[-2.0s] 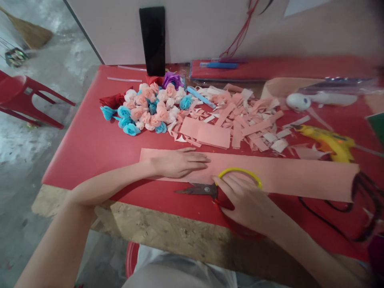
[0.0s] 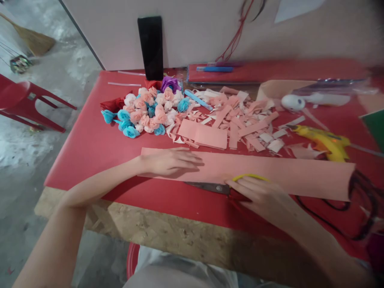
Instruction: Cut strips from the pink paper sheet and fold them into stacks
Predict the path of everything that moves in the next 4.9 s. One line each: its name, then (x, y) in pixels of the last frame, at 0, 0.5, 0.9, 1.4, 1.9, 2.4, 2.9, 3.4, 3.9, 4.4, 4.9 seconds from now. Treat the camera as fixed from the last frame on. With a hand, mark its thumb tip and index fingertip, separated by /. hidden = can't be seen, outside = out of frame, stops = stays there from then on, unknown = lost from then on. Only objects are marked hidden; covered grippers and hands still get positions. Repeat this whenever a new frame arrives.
scissors with yellow and red handles: (232, 190) (246, 193) (230, 191) (216, 187) (216, 189) (211, 188) (210, 186) (212, 188) (205, 187) stops
left hand: (187, 167)/(201, 172) (182, 170)/(192, 171) (182, 169)/(194, 172) (180, 170)/(195, 173) (181, 170)/(195, 172) (182, 170)/(195, 172) (178, 167)/(193, 171) (168, 178)/(181, 167) (168, 179)/(180, 167) (167, 179)/(180, 167) (166, 176)/(179, 166)
right hand: (241, 189)/(226, 185) (252, 198)/(234, 179) (235, 195)/(222, 178) (220, 190)/(210, 176) (224, 189)/(212, 181) (214, 190)/(207, 178) (215, 189)/(205, 176) (218, 191)/(207, 176) (209, 190)/(201, 176) (206, 188)/(198, 179) (209, 188)/(201, 178)

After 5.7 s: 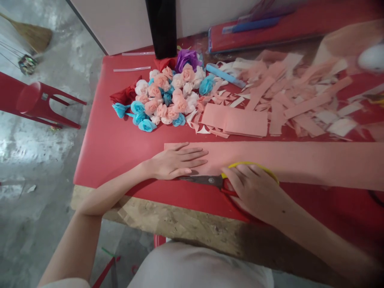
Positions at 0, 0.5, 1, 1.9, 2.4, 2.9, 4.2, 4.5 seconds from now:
scissors with yellow and red handles: (226, 182) (222, 184) (237, 187) (229, 186) (228, 186) (228, 188) (223, 190) (238, 196)
right hand: (231, 179)/(220, 169) (227, 180)/(212, 172) (254, 186)/(233, 176) (234, 186)/(218, 169) (232, 185)/(223, 177) (239, 187)/(226, 181) (232, 187)/(221, 183) (250, 193)/(233, 187)

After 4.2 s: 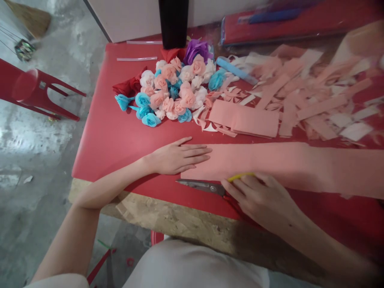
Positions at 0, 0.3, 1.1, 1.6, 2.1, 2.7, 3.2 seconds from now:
scissors with yellow and red handles: (227, 190) (246, 198) (288, 83) (311, 71) stops
long pink paper strip: (297, 166) (304, 167) (263, 181) stops
small folded pink paper stack: (256, 122) (256, 122) (256, 122) (252, 119) (285, 89) (234, 109) (229, 116)
left hand: (195, 166)/(210, 157) (194, 167)/(209, 158) (180, 174)/(189, 161) (186, 172)/(187, 170) (179, 168)/(184, 168) (172, 164)/(186, 165) (170, 163)/(186, 163)
right hand: (237, 187)/(225, 183) (257, 195)/(239, 188) (282, 96)/(280, 87) (254, 122)/(242, 110) (280, 80)/(263, 90) (230, 98)/(230, 90) (223, 108)/(224, 101)

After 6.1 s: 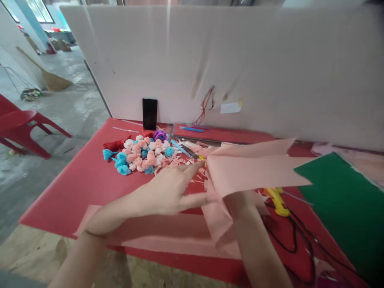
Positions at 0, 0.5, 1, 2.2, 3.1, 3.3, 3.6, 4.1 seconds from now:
wide pink paper sheet: hidden hidden (164, 138) (141, 128) (184, 161) (190, 159) (204, 168) (216, 162)
left hand: (211, 191)/(205, 170) (196, 160)/(199, 162) (130, 115)/(135, 105) (126, 120)/(142, 110) (172, 160)/(191, 152) (170, 155)/(190, 154) (182, 170)/(203, 169) (197, 169)/(190, 176)

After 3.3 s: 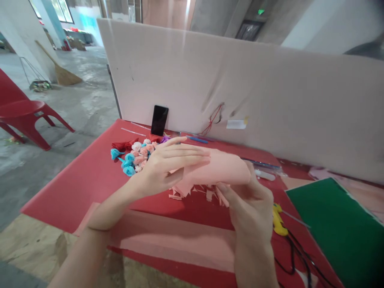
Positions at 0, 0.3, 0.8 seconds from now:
wide pink paper sheet: (209, 168) (223, 178) (229, 174)
left hand: (192, 162)/(211, 163) (203, 177)/(225, 178) (209, 178)/(200, 184)
right hand: (215, 180)/(218, 175) (231, 187)/(236, 187) (260, 171)/(264, 171)

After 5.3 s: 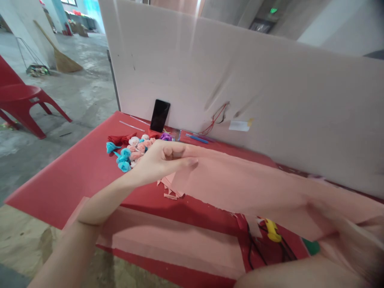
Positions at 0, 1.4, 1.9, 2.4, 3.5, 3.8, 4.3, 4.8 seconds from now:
wide pink paper sheet: (252, 190) (237, 178) (240, 177) (240, 178) (217, 231) (192, 216) (200, 204) (200, 195)
left hand: (206, 160)/(173, 169) (181, 145)/(163, 154) (179, 143)/(160, 149) (172, 140)/(156, 148) (184, 151)/(191, 178) (212, 185)/(203, 189) (209, 183)/(209, 192) (206, 175)/(206, 182)

